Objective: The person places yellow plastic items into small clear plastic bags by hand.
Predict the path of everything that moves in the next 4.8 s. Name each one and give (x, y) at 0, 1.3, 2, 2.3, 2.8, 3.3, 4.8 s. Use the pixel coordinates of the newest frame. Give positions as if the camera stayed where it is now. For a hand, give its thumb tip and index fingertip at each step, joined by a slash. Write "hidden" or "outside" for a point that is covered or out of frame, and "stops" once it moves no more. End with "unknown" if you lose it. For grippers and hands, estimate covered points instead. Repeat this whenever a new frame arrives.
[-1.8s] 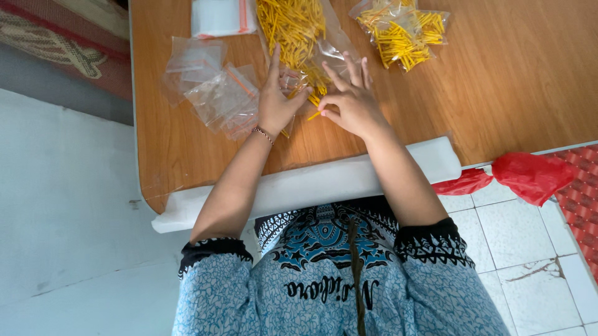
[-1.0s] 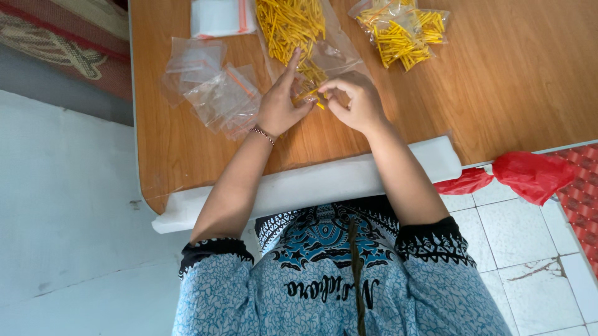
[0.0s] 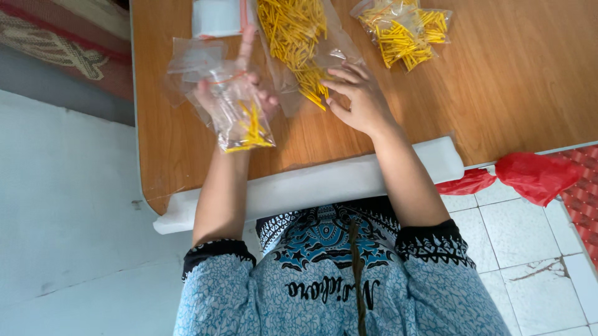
small clear zip bag with yellow sticks: (239, 110) (268, 99) (285, 106) (284, 113) (285, 110) (286, 108) (295, 113)
left hand: (200, 84)/(254, 29) (248, 70)/(267, 56) (270, 74)/(296, 53) (276, 86)/(309, 60) (278, 80)/(307, 48) (279, 77)/(307, 48) (301, 89)/(325, 68)
right hand: (327, 98)/(322, 83) (358, 93)/(344, 84) (371, 91)/(363, 78) (351, 100)/(342, 82) (338, 101)/(338, 95) (340, 101)/(345, 100) (354, 58)/(359, 55)

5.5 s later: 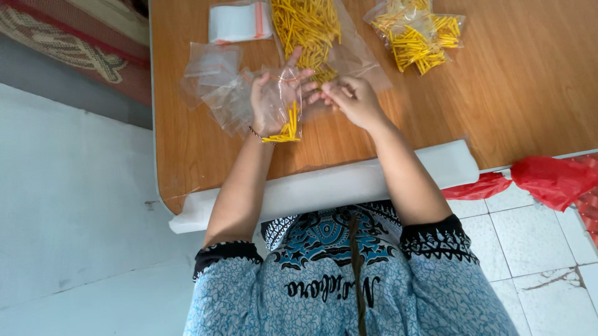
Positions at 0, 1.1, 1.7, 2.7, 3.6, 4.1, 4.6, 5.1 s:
small clear zip bag with yellow sticks: (280, 107) (300, 62) (311, 65) (310, 71) (303, 68) (298, 64) (278, 57) (281, 63)
left hand: (269, 72)/(301, 50) (315, 84)/(314, 82) (319, 89)/(314, 82) (324, 95)/(322, 88) (315, 89)/(314, 87) (318, 84)/(315, 80) (302, 75)/(294, 66) (298, 80)/(293, 72)
right hand: (325, 89)/(324, 96) (328, 80)/(329, 74) (323, 91)/(324, 80) (323, 95)/(326, 91) (318, 95)/(320, 87) (323, 86)/(323, 79) (336, 93)/(333, 96) (348, 90)/(339, 78)

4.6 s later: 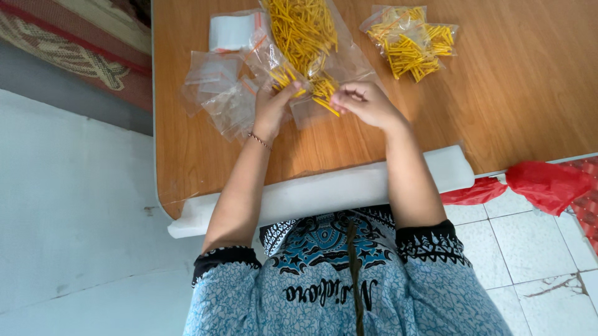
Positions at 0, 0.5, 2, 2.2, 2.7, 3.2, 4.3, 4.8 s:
small clear zip bag with yellow sticks: (276, 63) (278, 69) (318, 91) (325, 91) (328, 93) (334, 97) (328, 107) (328, 108)
yellow plastic stick: hidden hidden hidden hidden hidden (370, 70) (333, 103) (329, 100)
left hand: (300, 81)/(292, 72) (295, 87)/(291, 79) (318, 117)/(318, 103) (322, 119)/(324, 100) (321, 117)/(321, 102) (324, 124)/(322, 98) (325, 131)/(323, 108) (322, 130)/(322, 109)
right hand: (333, 98)/(331, 101) (345, 96)/(336, 84) (335, 99)/(344, 98) (332, 90)/(342, 92) (334, 100)/(344, 104) (375, 74)/(374, 69) (341, 104)/(340, 94) (336, 103)/(335, 90)

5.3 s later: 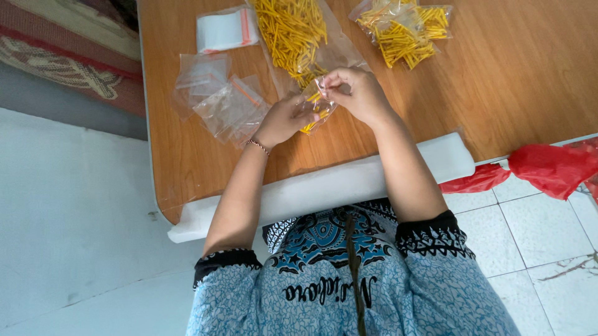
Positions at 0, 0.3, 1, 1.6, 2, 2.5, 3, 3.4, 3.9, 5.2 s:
small clear zip bag with yellow sticks: (316, 106) (313, 109) (284, 77) (293, 68) (283, 83) (261, 65) (292, 76) (278, 71) (276, 67) (287, 75)
left hand: (316, 120)/(313, 103) (315, 109)/(316, 103) (301, 86)/(293, 72) (301, 85)/(296, 71) (305, 94)/(292, 74) (291, 81)/(289, 75) (305, 91)/(312, 85) (295, 84)/(300, 75) (291, 81)/(295, 74) (299, 90)/(297, 88)
right hand: (324, 94)/(322, 86) (319, 97)/(315, 92) (313, 91)/(313, 81) (313, 94)/(315, 86) (316, 87)/(312, 77) (339, 95)/(334, 92) (320, 92)/(320, 94) (326, 97)/(326, 93) (322, 95)/(324, 91) (328, 113)/(323, 108)

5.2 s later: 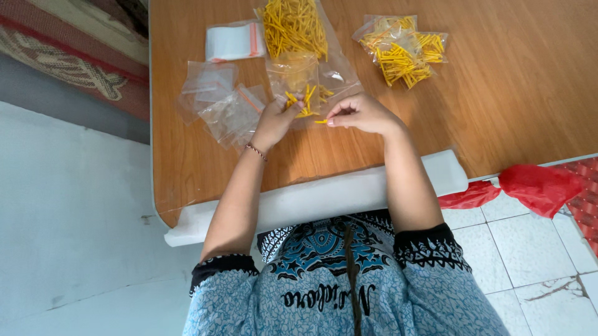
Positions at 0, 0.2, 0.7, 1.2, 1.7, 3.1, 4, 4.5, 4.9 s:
small clear zip bag with yellow sticks: (294, 86) (309, 93) (320, 114) (319, 115) (322, 115) (310, 89) (303, 94) (308, 95) (314, 94)
yellow plastic stick: (322, 121) (333, 92) (336, 95) (328, 110) hidden hidden hidden hidden hidden
left hand: (305, 101)/(303, 99) (308, 110)/(307, 106) (310, 131)/(313, 118) (312, 132)/(313, 120) (318, 137)/(319, 121) (295, 93)/(292, 80) (278, 85)/(269, 74) (287, 94)/(280, 78) (295, 92)/(291, 85)
right hand: (332, 124)/(327, 119) (337, 98)/(338, 89) (342, 101)/(342, 92) (333, 103)/(330, 99) (333, 98)/(333, 93) (312, 113)/(313, 100) (328, 96)/(336, 90) (318, 103)/(318, 96) (319, 102)/(320, 92)

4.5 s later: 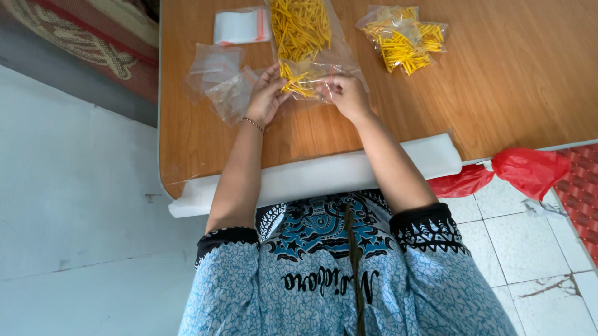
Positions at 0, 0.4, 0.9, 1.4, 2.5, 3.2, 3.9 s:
small clear zip bag with yellow sticks: (308, 80) (315, 79) (293, 79) (273, 57) (255, 71) (255, 76) (231, 79)
left hand: (287, 79)/(280, 64) (295, 78)/(291, 72) (274, 85)/(270, 81) (266, 80)/(263, 79) (248, 87)/(248, 85) (245, 79)/(248, 76) (224, 85)/(221, 67)
right hand: (319, 88)/(318, 81) (319, 87)/(321, 77) (324, 87)/(323, 79) (349, 72)/(347, 71) (314, 110)/(318, 117) (326, 106)/(314, 83) (287, 97)/(283, 74)

